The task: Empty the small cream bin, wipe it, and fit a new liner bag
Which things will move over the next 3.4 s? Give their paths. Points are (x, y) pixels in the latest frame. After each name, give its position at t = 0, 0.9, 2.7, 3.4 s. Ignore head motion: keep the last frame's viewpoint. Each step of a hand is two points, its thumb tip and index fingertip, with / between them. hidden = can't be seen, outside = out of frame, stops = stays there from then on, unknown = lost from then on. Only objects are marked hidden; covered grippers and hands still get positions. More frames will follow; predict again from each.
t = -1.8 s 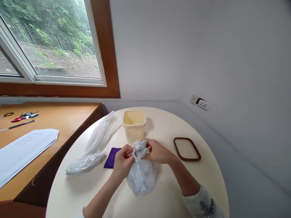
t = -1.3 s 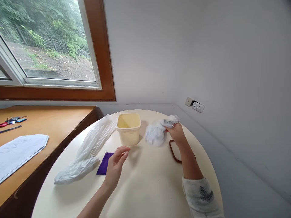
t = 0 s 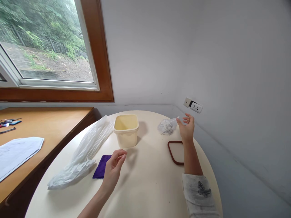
purple cloth: (101, 167) (101, 167) (123, 173) (146, 148)
left hand: (126, 155)/(127, 154) (121, 156)/(110, 168) (122, 166)/(125, 157) (117, 149)/(113, 140)
right hand: (178, 119)/(186, 114) (180, 119)/(184, 122) unknown

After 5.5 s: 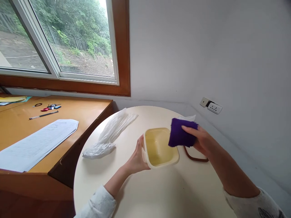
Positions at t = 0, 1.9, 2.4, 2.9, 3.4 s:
purple cloth: (183, 133) hidden (163, 171) (154, 149) (165, 158)
right hand: (180, 127)/(177, 123) (152, 163)/(149, 161) (172, 170)/(164, 180) (156, 163)/(153, 163) (172, 170)/(164, 166)

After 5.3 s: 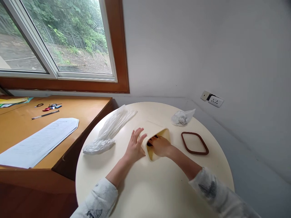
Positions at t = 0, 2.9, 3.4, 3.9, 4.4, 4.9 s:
small cream bin: (156, 144) (150, 136) (151, 135) (152, 139) (152, 134) (150, 133)
purple cloth: (151, 141) hidden (152, 147) (155, 146) (159, 145) (176, 133)
left hand: (151, 149)/(147, 134) (150, 147)/(138, 128) (147, 146)/(140, 128) (148, 146)/(145, 131) (148, 144)/(140, 128) (147, 145)/(137, 127)

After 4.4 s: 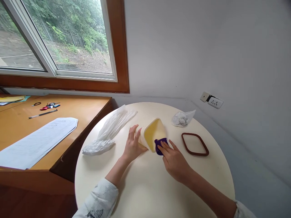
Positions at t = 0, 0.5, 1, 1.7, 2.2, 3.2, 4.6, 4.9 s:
small cream bin: (153, 135) (152, 134) (151, 135) (147, 131) (147, 131) (140, 125) stops
purple cloth: (161, 146) (178, 134) (144, 124) (175, 125) (157, 118) (195, 147) (164, 177) (174, 141)
brown bin rim ring: (195, 144) (195, 144) (195, 144) (195, 144) (195, 144) (195, 143) (155, 164) (157, 165)
left hand: (149, 145)/(142, 129) (149, 146)/(139, 128) (148, 146)/(140, 128) (147, 147)/(134, 124) (147, 145)/(135, 123) (142, 135)/(124, 123) (147, 144)/(156, 141) (146, 144)/(157, 143)
right hand: (164, 156)/(156, 148) (179, 136)/(176, 133) (150, 129)/(137, 125) (180, 119)/(174, 122) (164, 118)/(155, 118) (196, 147)/(194, 147) (161, 165)/(157, 162) (174, 139)/(171, 136)

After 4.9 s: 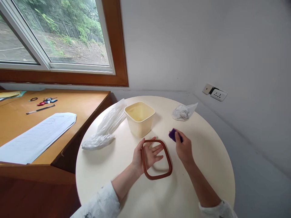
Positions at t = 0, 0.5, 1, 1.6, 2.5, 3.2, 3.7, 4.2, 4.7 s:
purple cloth: (175, 135) (145, 146) (144, 171) (178, 143) (165, 153) (169, 158) (173, 151) (171, 149) (170, 160)
brown bin rim ring: (157, 159) (153, 159) (152, 158) (158, 158) (157, 159) (156, 158) (161, 161) (160, 155) (158, 151)
left hand: (146, 138)/(157, 138) (139, 136)/(152, 139) (146, 144)/(151, 137) (149, 151)/(153, 138) (150, 152)/(152, 138) (148, 149)/(151, 139) (156, 144)/(156, 146) (149, 142)/(145, 152) (147, 143)/(145, 153)
right hand: (175, 133)/(172, 130) (142, 148)/(137, 141) (145, 181)/(134, 175) (186, 139)/(180, 132) (168, 153)/(163, 144) (171, 159)/(169, 148) (176, 152)/(170, 140) (173, 151)/(170, 141) (174, 163)/(172, 170)

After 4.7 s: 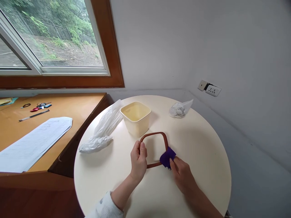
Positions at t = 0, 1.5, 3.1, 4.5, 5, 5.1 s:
purple cloth: (167, 157) (191, 140) stops
brown bin rim ring: (154, 150) (155, 150) (190, 140) (191, 144) stops
long white liner bag: (102, 128) (102, 128) (99, 127) hidden (163, 68) (161, 74)
left hand: (144, 142)/(142, 153) (149, 142)/(145, 135) (116, 138)/(110, 127) (137, 133)/(133, 105) (129, 90)/(131, 91) (128, 87)/(130, 86)
right hand: (171, 159)/(170, 167) (169, 160)/(165, 152) (189, 150)/(187, 146) unknown

